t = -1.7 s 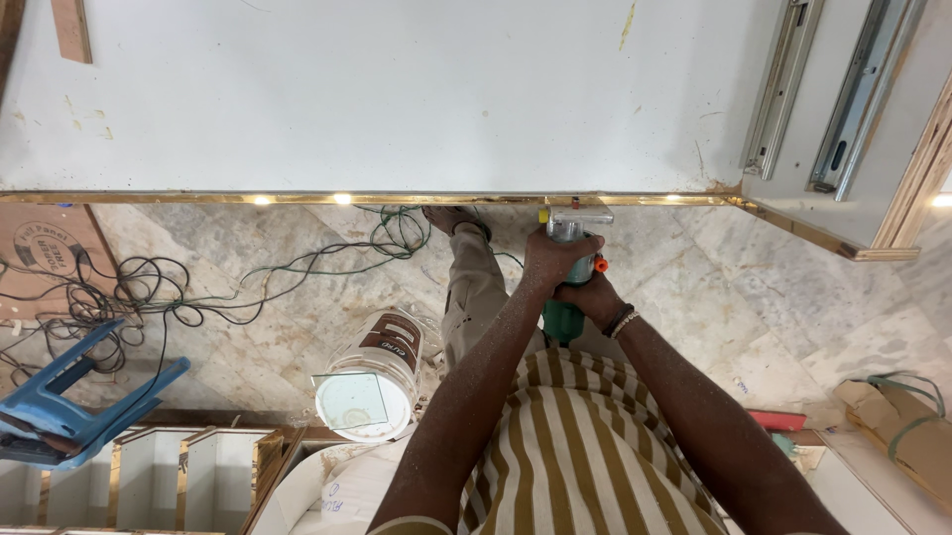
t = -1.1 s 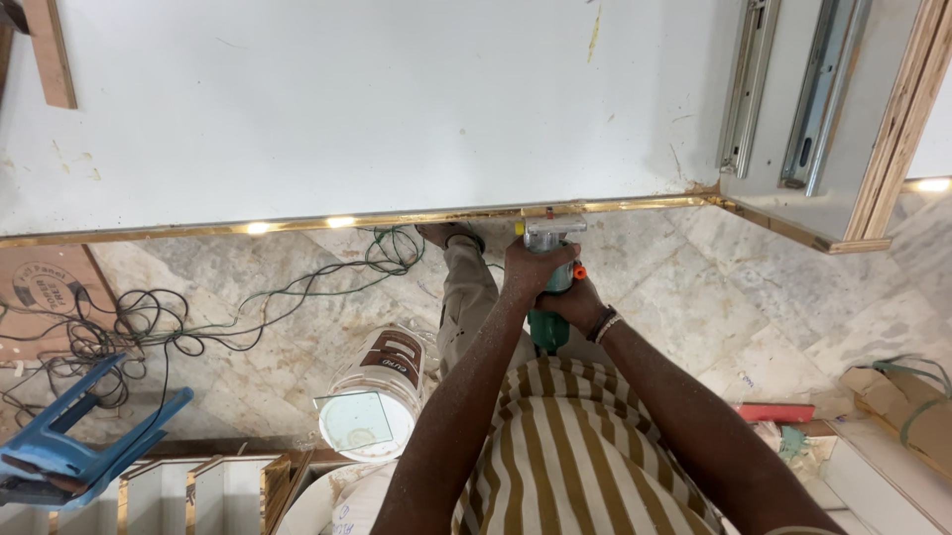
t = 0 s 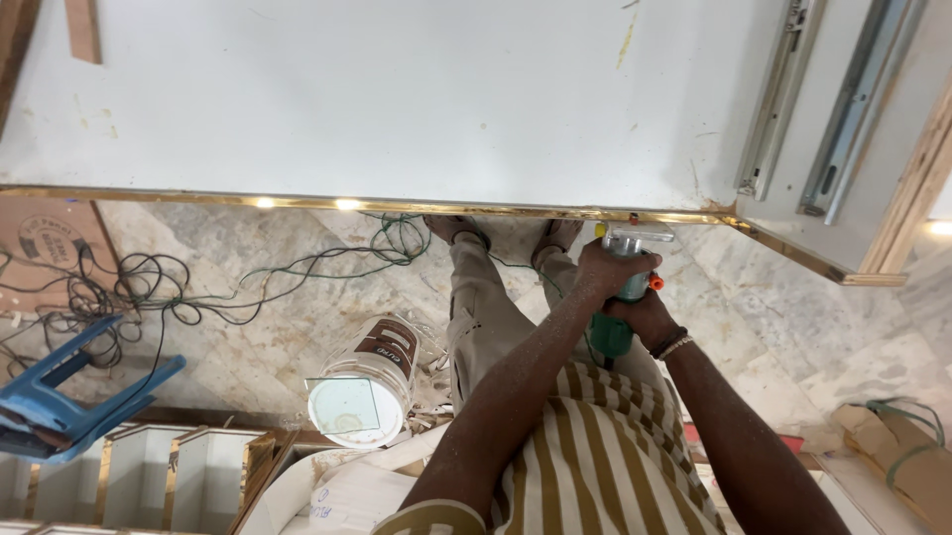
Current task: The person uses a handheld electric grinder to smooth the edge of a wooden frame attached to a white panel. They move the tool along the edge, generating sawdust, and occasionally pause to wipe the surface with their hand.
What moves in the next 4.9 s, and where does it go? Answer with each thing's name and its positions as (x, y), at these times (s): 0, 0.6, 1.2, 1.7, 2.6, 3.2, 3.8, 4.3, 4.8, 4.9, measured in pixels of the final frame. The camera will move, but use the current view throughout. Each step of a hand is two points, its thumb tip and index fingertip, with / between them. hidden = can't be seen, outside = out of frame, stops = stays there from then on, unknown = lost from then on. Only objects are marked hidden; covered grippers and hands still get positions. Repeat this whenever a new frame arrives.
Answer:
green handheld electric trimmer: (625, 288) (577, 276) (556, 282) (544, 280) (533, 284) (546, 312) (635, 342) (557, 332) (409, 346) (392, 348)
left hand: (655, 261)/(629, 253) (603, 253)/(589, 247) (575, 257)/(557, 256) (562, 254)/(552, 247) (550, 257)/(541, 253) (534, 292)/(523, 254) (547, 310)/(558, 256) outside outside outside
right hand: (606, 309)/(608, 286) (566, 299)/(567, 279) (541, 304)/(547, 284) (532, 301)/(540, 283) (516, 305)/(525, 285) (527, 329)/(532, 305) (606, 357)/(607, 332) (527, 351)/(533, 323) (382, 365)/(395, 338) (363, 371)/(376, 343)

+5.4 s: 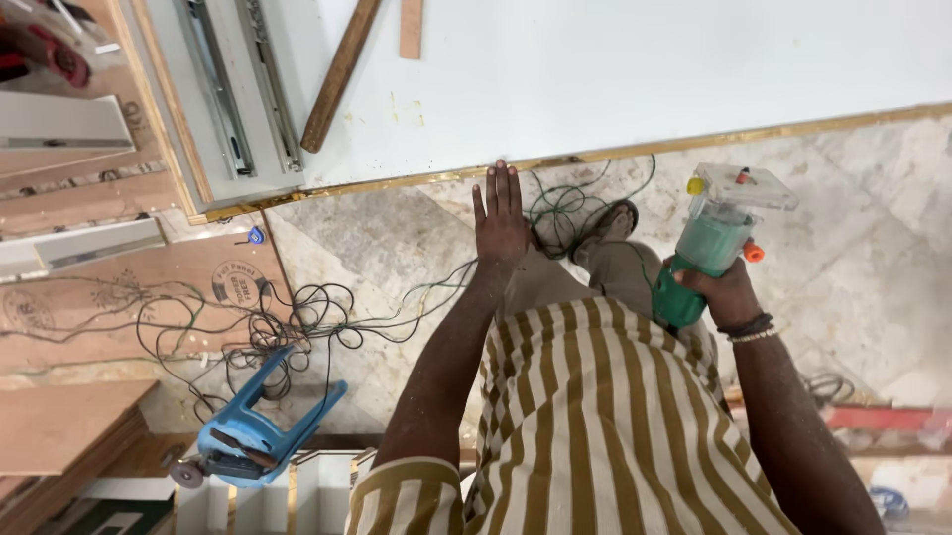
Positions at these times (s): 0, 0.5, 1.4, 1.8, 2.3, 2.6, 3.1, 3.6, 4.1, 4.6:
green handheld electric trimmer: (710, 247) (671, 225) (430, 264) (444, 264) (455, 259) (465, 255) (489, 250) (500, 248) stops
left hand: (521, 219)/(508, 170) (461, 209)/(440, 174) (433, 248)/(429, 232) (450, 234)/(445, 223) (463, 230)/(460, 223) (472, 225)/(469, 222) (500, 223)/(494, 219) (513, 220)/(507, 221) stops
right hand: (681, 280)/(680, 258) (649, 258)/(644, 241) (420, 293)/(430, 272) (433, 288)/(448, 265) (447, 284)/(459, 259) (454, 281)/(467, 257) (476, 272)/(494, 256) (484, 269)/(507, 261) stops

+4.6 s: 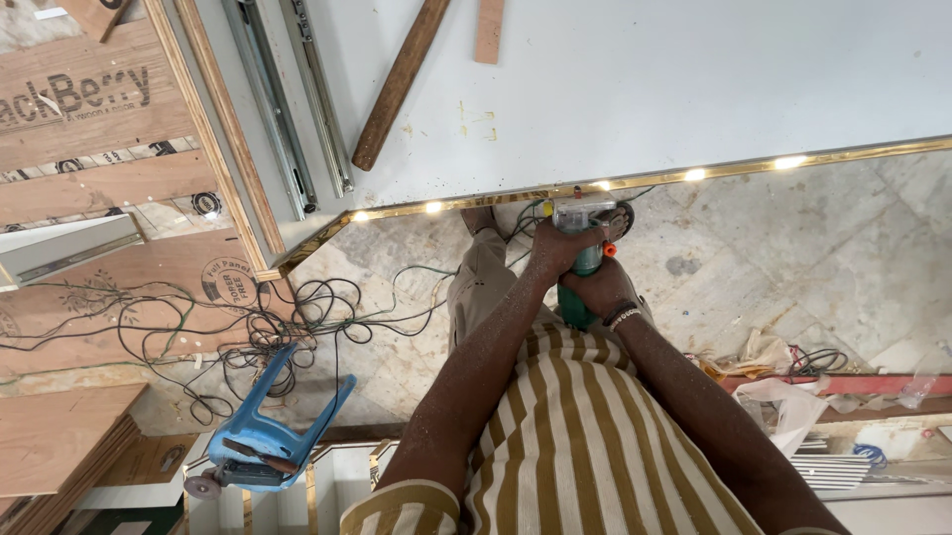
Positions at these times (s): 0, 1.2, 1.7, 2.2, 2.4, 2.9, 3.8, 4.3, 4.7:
green handheld electric trimmer: (580, 259) (579, 258) (562, 261) (552, 261) (550, 262) (557, 260) (581, 258) (596, 258) (603, 257)
left hand: (603, 233)/(587, 227) (602, 232)/(583, 224) (582, 236)/(567, 227) (569, 239)/(554, 230) (569, 240)/(555, 230) (578, 239)/(567, 229) (601, 236)/(584, 229) (618, 237)/(598, 229) (625, 236)/(606, 228)
right hand: (561, 278)/(578, 268) (560, 280)/(574, 265) (544, 284)/(564, 272) (532, 286)/(548, 265) (530, 286)/(546, 266) (538, 284)/(553, 267) (560, 283)/(575, 263) (573, 282)/(590, 266) (581, 280)/(595, 266)

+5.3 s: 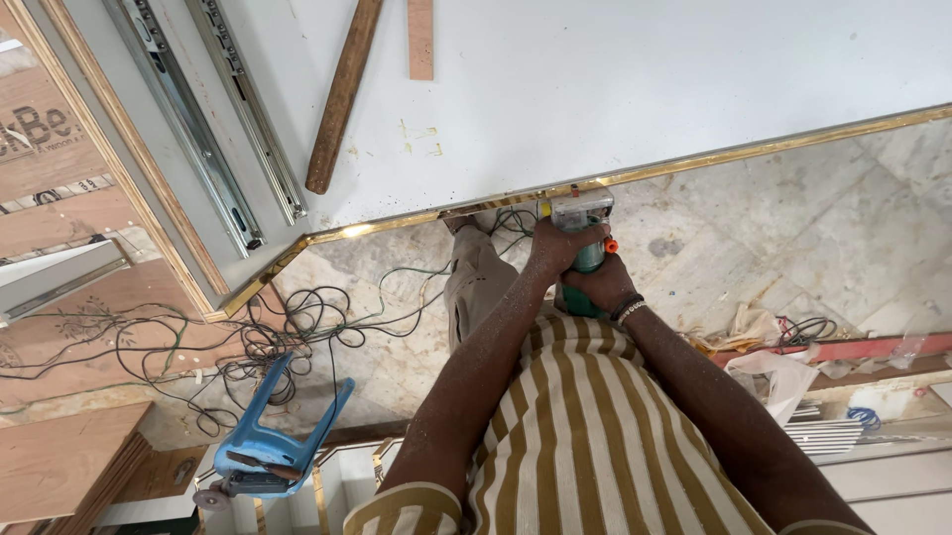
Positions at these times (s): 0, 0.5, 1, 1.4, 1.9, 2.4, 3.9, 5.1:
green handheld electric trimmer: (583, 254) (588, 252) (590, 251) (592, 251) (597, 248) (600, 248) (515, 266) (533, 263)
left hand: (603, 231)/(586, 222) (608, 229)/(589, 224) (610, 229)/(592, 224) (611, 229)/(593, 222) (618, 228)/(595, 227) (620, 226)/(589, 226) (531, 244)/(519, 235) (549, 245)/(535, 236)
right hand: (564, 278)/(580, 261) (568, 277)/(582, 261) (569, 276)/(584, 259) (572, 276)/(585, 259) (575, 273)/(591, 256) (578, 274)/(590, 256) (499, 291)/(516, 267) (515, 289)/(532, 269)

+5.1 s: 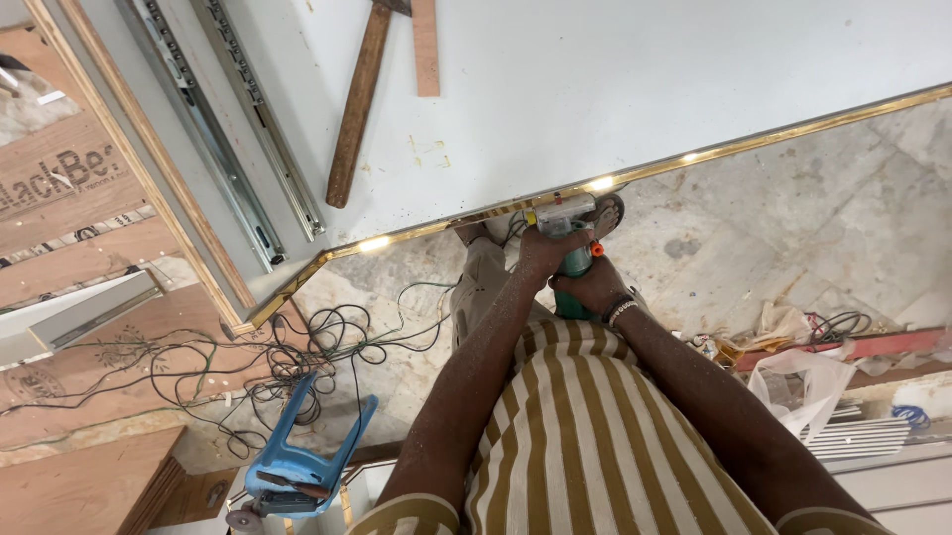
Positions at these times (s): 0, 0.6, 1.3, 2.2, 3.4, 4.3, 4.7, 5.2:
green handheld electric trimmer: (570, 257) (607, 248) (628, 241) (654, 236) (677, 227) (661, 232) (627, 249) (594, 253)
left hand: (586, 236)/(571, 230) (625, 226)/(609, 219) (650, 220)/(630, 214) (676, 208)/(650, 208) (702, 196)/(668, 205) (687, 204)/(663, 200) (647, 222)/(633, 215) (616, 227)/(581, 205)
right hand: (553, 284)/(568, 263) (588, 273)/(602, 259) (611, 268)/(621, 252) (637, 259)/(647, 244) (659, 252)/(670, 242) (643, 257)/(652, 241) (608, 273)/(621, 253) (579, 280)/(590, 262)

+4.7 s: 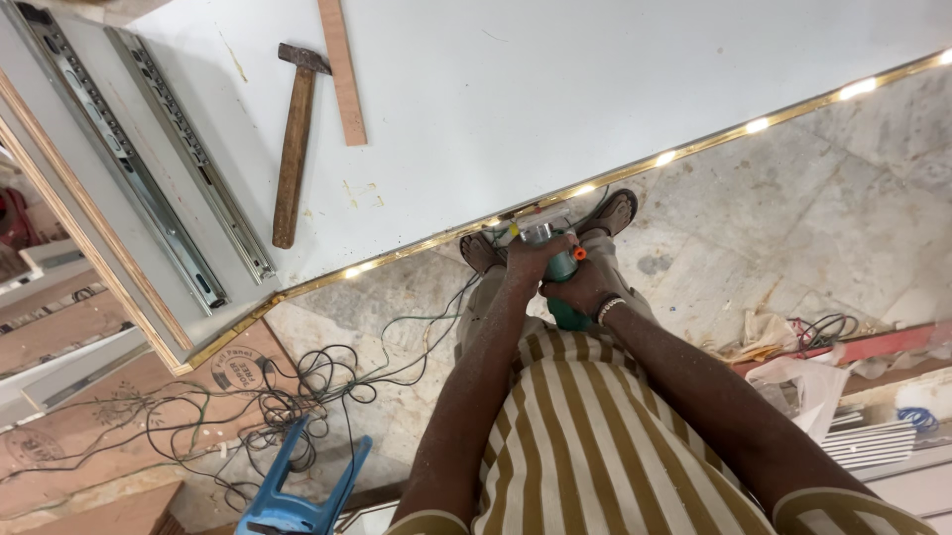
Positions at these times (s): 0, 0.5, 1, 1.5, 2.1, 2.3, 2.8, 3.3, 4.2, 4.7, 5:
green handheld electric trimmer: (558, 266) (529, 272) (533, 272) (551, 264) (566, 259) (570, 258) (579, 255) (590, 252) (590, 255) (626, 240) (644, 237)
left hand: (569, 239)/(559, 234) (541, 246)/(512, 228) (542, 244)/(474, 237) (562, 239)/(552, 233) (576, 233)/(563, 231) (580, 233)/(569, 230) (592, 231)/(582, 226) (602, 229)/(591, 224) (604, 231)/(595, 230) (638, 213)/(630, 201) (653, 213)/(645, 203)
right hand: (543, 290)/(558, 270) (517, 299)/(532, 281) (521, 299)/(538, 282) (538, 289)/(552, 271) (550, 284)/(565, 263) (553, 282)/(569, 257) (563, 281)/(579, 263) (574, 278)/(591, 262) (583, 277)/(601, 266) (614, 260)/(623, 245) (635, 260)/(647, 243)

